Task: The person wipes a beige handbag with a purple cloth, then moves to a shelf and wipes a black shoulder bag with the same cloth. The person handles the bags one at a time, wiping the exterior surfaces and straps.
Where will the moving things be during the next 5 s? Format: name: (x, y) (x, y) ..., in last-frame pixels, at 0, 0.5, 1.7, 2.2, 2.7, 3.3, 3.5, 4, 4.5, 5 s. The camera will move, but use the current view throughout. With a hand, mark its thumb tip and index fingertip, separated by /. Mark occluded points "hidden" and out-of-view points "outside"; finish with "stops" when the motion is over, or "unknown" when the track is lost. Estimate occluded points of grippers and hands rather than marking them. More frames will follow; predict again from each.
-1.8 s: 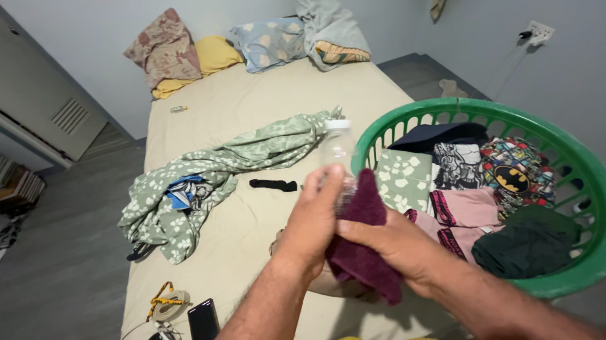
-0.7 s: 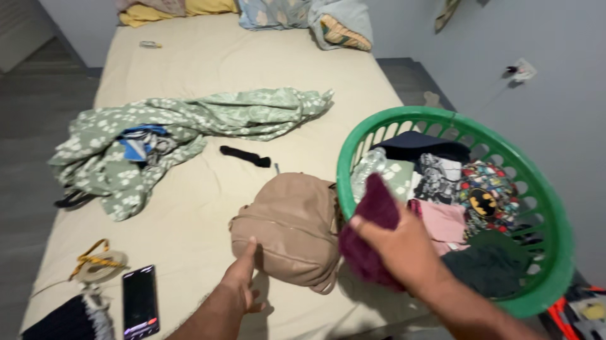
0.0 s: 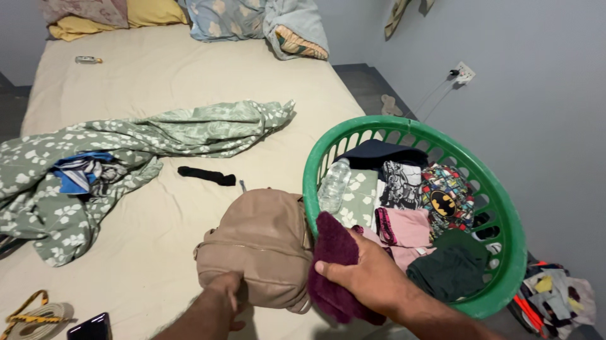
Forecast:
purple cloth: (337, 266) (333, 275) outside (306, 309) (291, 304) (282, 294) (287, 293) (289, 283) (282, 274) (284, 273)
beige leather handbag: (257, 247) (252, 247) (227, 261) (228, 263) (224, 263) (235, 269) (237, 266) (235, 271) stops
left hand: (236, 264)/(233, 279) (211, 254)/(207, 248) (265, 294)/(257, 283) (256, 286)/(253, 265) (261, 286)/(256, 271) (258, 237)/(235, 225) (256, 236)/(247, 238) (241, 223)/(239, 226) (256, 243)/(246, 229) (237, 228)/(235, 226)
right hand: (321, 268)/(322, 251) (317, 274)/(315, 252) (335, 328)/(313, 311) (273, 262)/(275, 285) (255, 268)/(260, 289) (263, 260)/(253, 263) (264, 262)/(252, 259) (249, 261)/(265, 238) (257, 240)/(255, 239) (255, 238)/(256, 236)

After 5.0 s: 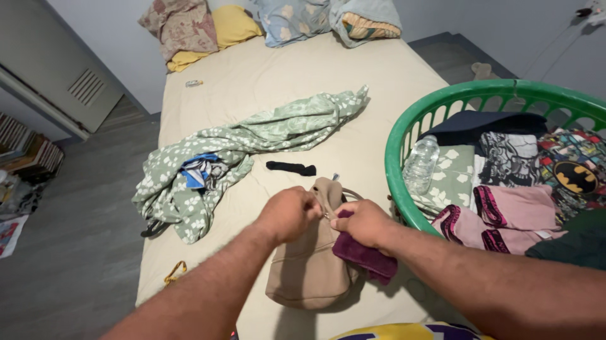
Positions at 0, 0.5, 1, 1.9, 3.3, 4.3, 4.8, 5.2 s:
purple cloth: (363, 257) (372, 261) (358, 263) (360, 245) (360, 163) outside (568, 196) (420, 214)
beige leather handbag: (312, 253) (316, 258) (320, 260) (320, 240) (308, 211) (462, 174) (452, 197) (458, 187)
left hand: (315, 214)/(313, 213) (313, 197)/(307, 201) (296, 187)/(291, 190) (275, 192)/(278, 198) (280, 177)/(284, 164) (389, 103)/(392, 109) (388, 200)/(382, 212) (384, 204)/(390, 202)
right hand: (332, 223)/(333, 222) (333, 239)/(350, 223) (325, 232)/(339, 230) (330, 228)/(352, 201) (320, 135)/(325, 126) (571, 132)/(562, 135) (547, 140)/(575, 139) (387, 235)/(381, 201)

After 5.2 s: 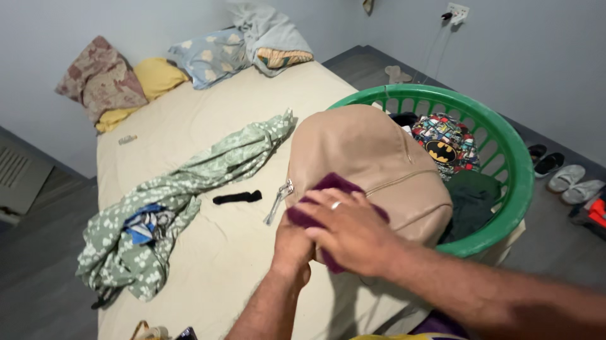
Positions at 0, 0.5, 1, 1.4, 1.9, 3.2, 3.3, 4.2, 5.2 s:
purple cloth: (333, 210) (429, 166) (324, 205) (421, 191) (303, 188) (357, 144) (366, 148) (362, 192) (379, 204)
beige leather handbag: (367, 179) (363, 187) (368, 182) (362, 186) (362, 186) (361, 200) (361, 200) (357, 194) (356, 193)
left hand: (310, 208)/(318, 205) (299, 200)/(308, 207) (308, 215)/(323, 208) (312, 211)/(322, 208) (288, 204)/(296, 200) (289, 194)/(284, 201) (288, 194)/(283, 201) (350, 210)/(324, 180) (330, 215)/(319, 190)
right hand: (310, 235)/(299, 206) (423, 165)/(426, 145) (327, 227)/(317, 203) (438, 192)/(432, 182) (306, 216)/(293, 193) (372, 158)/(358, 148) (383, 163)/(369, 155) (376, 208)/(360, 197) (398, 219)/(378, 203)

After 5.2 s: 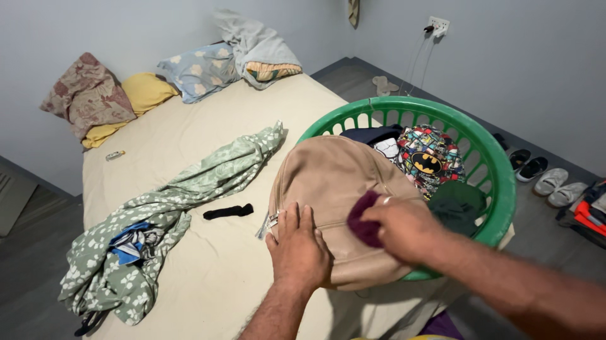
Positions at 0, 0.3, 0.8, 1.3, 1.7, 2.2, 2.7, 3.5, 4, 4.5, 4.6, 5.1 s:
purple cloth: (365, 218) (405, 198) (302, 227) (276, 204) (283, 193) (263, 187) (296, 182) (310, 195) (326, 215) (351, 211) (346, 210) (323, 219)
beige leather handbag: (341, 210) (345, 212) (339, 209) (347, 213) (347, 213) (341, 212) (338, 228) stops
left hand: (317, 232)/(305, 208) (317, 233)/(305, 208) (291, 247)/(284, 243) (276, 223)/(236, 207) (333, 240)/(288, 189) (262, 199)/(260, 191) (266, 171)/(303, 168) (257, 210)/(284, 198) (261, 192)/(251, 195) (322, 184)/(342, 176) (307, 177)/(328, 167) (284, 185)/(304, 183)
right hand: (384, 232)/(364, 218) (419, 201)/(407, 188) (314, 249)/(301, 229) (287, 211)/(275, 197) (329, 224)/(326, 207) (335, 244)/(334, 225) (351, 161)/(340, 175) (364, 166)/(358, 164) (355, 176)/(338, 160) (349, 114)/(337, 135) (369, 118)/(340, 153) (347, 168)/(340, 156)

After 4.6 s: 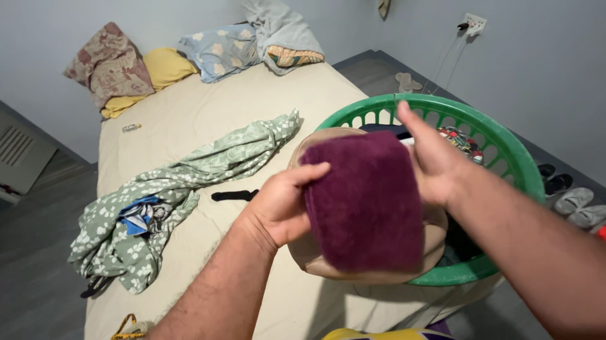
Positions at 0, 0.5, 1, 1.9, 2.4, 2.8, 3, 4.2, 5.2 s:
purple cloth: (364, 202) (338, 209) (354, 178) (376, 163) (327, 221) (406, 223) (439, 189) (352, 242) (383, 106)
beige leather handbag: (365, 215) (365, 215) (365, 215) (365, 215) (359, 200) (356, 204) (361, 204) (368, 176) (344, 208)
left hand: (329, 164)/(350, 157) (302, 171)/(322, 171) (329, 186)/(319, 167) (295, 186)/(272, 186) (292, 215)/(314, 230) (295, 216)/(303, 230) (297, 210)/(288, 218) (356, 165)/(370, 190) (291, 163)/(262, 151)
right hand: (397, 110)/(362, 144) (369, 159)/(362, 147) (371, 163)/(364, 147) (373, 166)/(369, 145) (347, 249)/(313, 234) (439, 236)/(405, 229) (450, 200)/(440, 190) (393, 280)/(346, 247) (396, 117)/(390, 101)

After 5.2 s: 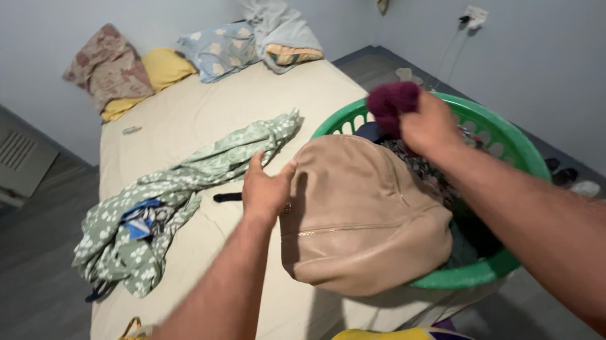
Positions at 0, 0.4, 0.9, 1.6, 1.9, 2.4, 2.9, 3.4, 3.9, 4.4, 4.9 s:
purple cloth: (393, 104) (290, 169) (345, 144) (361, 115) (351, 147) (409, 200) (428, 189) (376, 160) (438, 220) (402, 186) (456, 199)
beige leather handbag: (360, 213) (371, 227) (367, 220) (372, 225) (364, 225) (365, 221) (363, 228) (368, 226) (368, 227) (365, 227) (361, 224)
left hand: (297, 161)/(268, 149) (318, 193)/(321, 182) (323, 193)/(306, 187) (339, 153)/(344, 148) (323, 145)/(329, 145) (306, 135)/(297, 124) (355, 147)/(353, 161) (342, 133)/(355, 144) (345, 133)/(351, 147) (334, 135)/(346, 145) (322, 131)/(336, 146)
right hand: (406, 115)/(400, 99) (302, 167)/(278, 163) (359, 154)/(355, 148) (376, 121)/(358, 108) (367, 154)/(352, 153) (412, 204)/(404, 208) (443, 185)/(430, 178) (389, 178)/(365, 149) (451, 225)/(433, 227) (420, 203)/(392, 178) (444, 166)/(437, 182)

